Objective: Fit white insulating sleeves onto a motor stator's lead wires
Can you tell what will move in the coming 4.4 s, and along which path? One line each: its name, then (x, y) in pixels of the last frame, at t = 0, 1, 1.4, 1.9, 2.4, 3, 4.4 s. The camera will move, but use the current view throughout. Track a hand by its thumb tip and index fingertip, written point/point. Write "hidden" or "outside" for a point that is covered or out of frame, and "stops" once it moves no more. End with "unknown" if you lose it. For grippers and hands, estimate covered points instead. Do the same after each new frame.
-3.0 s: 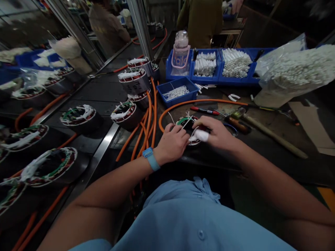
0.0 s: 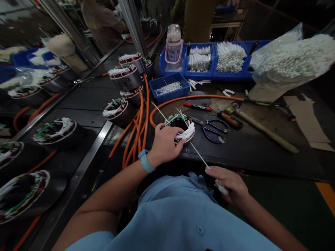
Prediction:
scissors: (207, 124) (207, 124) (207, 124) (207, 124) (207, 124) (207, 124) (211, 143)
white insulating sleeve: (199, 155) (191, 142) (191, 141) (190, 137) (182, 120) hidden hidden
left hand: (183, 141)/(184, 134) (185, 140)/(190, 134) (186, 141)/(191, 134) (185, 142)/(192, 135) (183, 142)/(181, 139) (186, 142)/(180, 139) (181, 149)/(179, 141)
right hand: (217, 188)/(214, 187) (195, 151)/(199, 144) (194, 150)/(198, 144) (189, 144)/(195, 140) (184, 132)/(188, 136) (180, 128)/(182, 131) (214, 157)/(219, 129)

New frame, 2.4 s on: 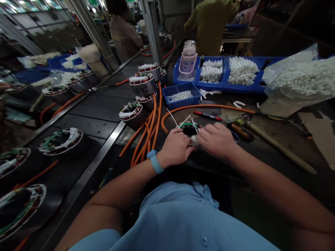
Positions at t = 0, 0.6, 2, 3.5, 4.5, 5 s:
scissors: (218, 132) (218, 132) (223, 151) (210, 126) (197, 128) (207, 142)
bunch of white sleeve offcuts: hidden hidden hidden (169, 112) (167, 122) (186, 133)
left hand: (194, 148)/(192, 144) (197, 148)/(191, 144) (192, 155)/(190, 147) (172, 114)/(172, 106) (169, 120)/(170, 123) (192, 137)/(192, 141)
right hand: (196, 139)/(200, 142) (191, 134)/(193, 137) (224, 167)/(230, 138) (212, 125)/(209, 123) (202, 127)/(201, 127) (219, 141)/(217, 142)

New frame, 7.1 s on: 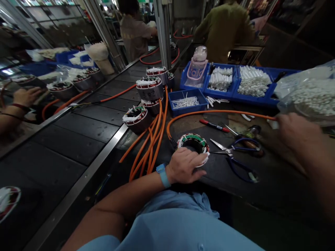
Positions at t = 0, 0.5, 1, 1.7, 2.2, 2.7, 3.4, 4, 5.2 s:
motor stator with orange cable: (193, 150) (187, 150) (188, 155) (156, 168) (140, 127) (170, 141) (173, 140) (171, 143) (171, 143)
red and black marker: (214, 125) (214, 125) (214, 125) (214, 125) (214, 125) (214, 125) (205, 147) (224, 146) (232, 177)
left hand: (206, 169)/(206, 153) (230, 196)/(235, 165) (202, 159)/(202, 150) (123, 134)/(147, 145) (105, 128)/(137, 115) (164, 139)/(172, 136) (184, 157)/(186, 143) (171, 173)/(169, 177) (192, 177)/(196, 169)

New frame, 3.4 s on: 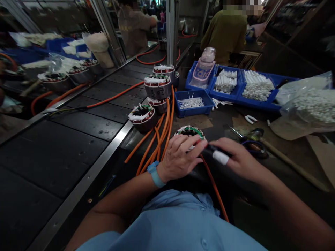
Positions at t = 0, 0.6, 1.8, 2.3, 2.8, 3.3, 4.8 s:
red and black marker: (215, 149) (235, 148) (240, 178) (206, 118) stops
long orange cable: (115, 96) (115, 96) (115, 96) (115, 96) (115, 96) (115, 96) (143, 94)
left hand: (201, 159)/(203, 145) (190, 175)/(185, 178) (213, 179)/(214, 170) (186, 156)/(189, 143) (136, 107)/(144, 102) (139, 109)/(148, 106) (142, 106)/(146, 102)
right hand: (216, 151)/(209, 143) (217, 143)/(212, 147) (224, 181)/(220, 175) (227, 148)/(228, 133) (222, 152)/(221, 142) (222, 152)/(219, 144) (221, 152)/(218, 144)

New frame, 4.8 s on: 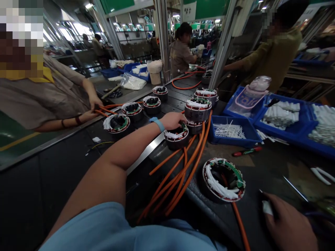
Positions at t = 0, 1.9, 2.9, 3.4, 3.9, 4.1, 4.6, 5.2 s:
motor stator with orange cable: (224, 181) (224, 181) (224, 181) (224, 181) (226, 185) (223, 184) (202, 170) (140, 96)
motor stator with orange cable: (176, 135) (176, 135) (176, 135) (176, 135) (176, 135) (177, 135) (147, 135) (114, 136)
long orange cable: (182, 113) (132, 80) (173, 87) (166, 90) stops
left hand: (179, 124)/(184, 121) (132, 81)/(125, 81) (178, 97)/(174, 86) (174, 100)/(173, 96) (173, 150)/(177, 134) (176, 149)/(175, 137) (146, 140)/(144, 133) (126, 142)/(125, 127)

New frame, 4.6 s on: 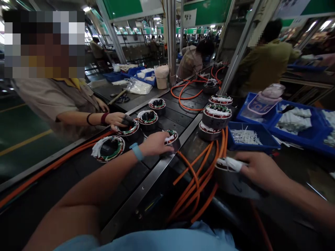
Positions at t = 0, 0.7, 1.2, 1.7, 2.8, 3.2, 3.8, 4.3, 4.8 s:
motor stator with orange cable: (237, 178) (167, 104) stops
motor stator with orange cable: (169, 142) (139, 144) (145, 135) (151, 127) (151, 127) (151, 127) hidden hidden hidden
motor stator with orange cable: (216, 116) (216, 116) (214, 115) (166, 114) (171, 98) stops
motor stator with orange cable: (210, 132) (210, 132) (210, 132) (210, 132) (210, 132) (216, 112) (194, 112) (193, 111) (189, 110)
motor stator with orange cable: (220, 102) (220, 102) (218, 102) (216, 102) (183, 102) (185, 98) stops
motor stator with orange cable: hidden hidden hidden (213, 114) (213, 114) (219, 101) (206, 105) (189, 98) (187, 97)
left hand: (174, 148)/(170, 141) (153, 150)/(150, 135) (216, 122)/(212, 112) (182, 119)/(183, 112) (171, 94)/(169, 92) (214, 121)/(216, 111) (196, 118)/(194, 110) (193, 118)/(192, 111) (187, 115)/(187, 108)
right hand: (234, 161)/(231, 164) (199, 113)/(194, 105) unknown

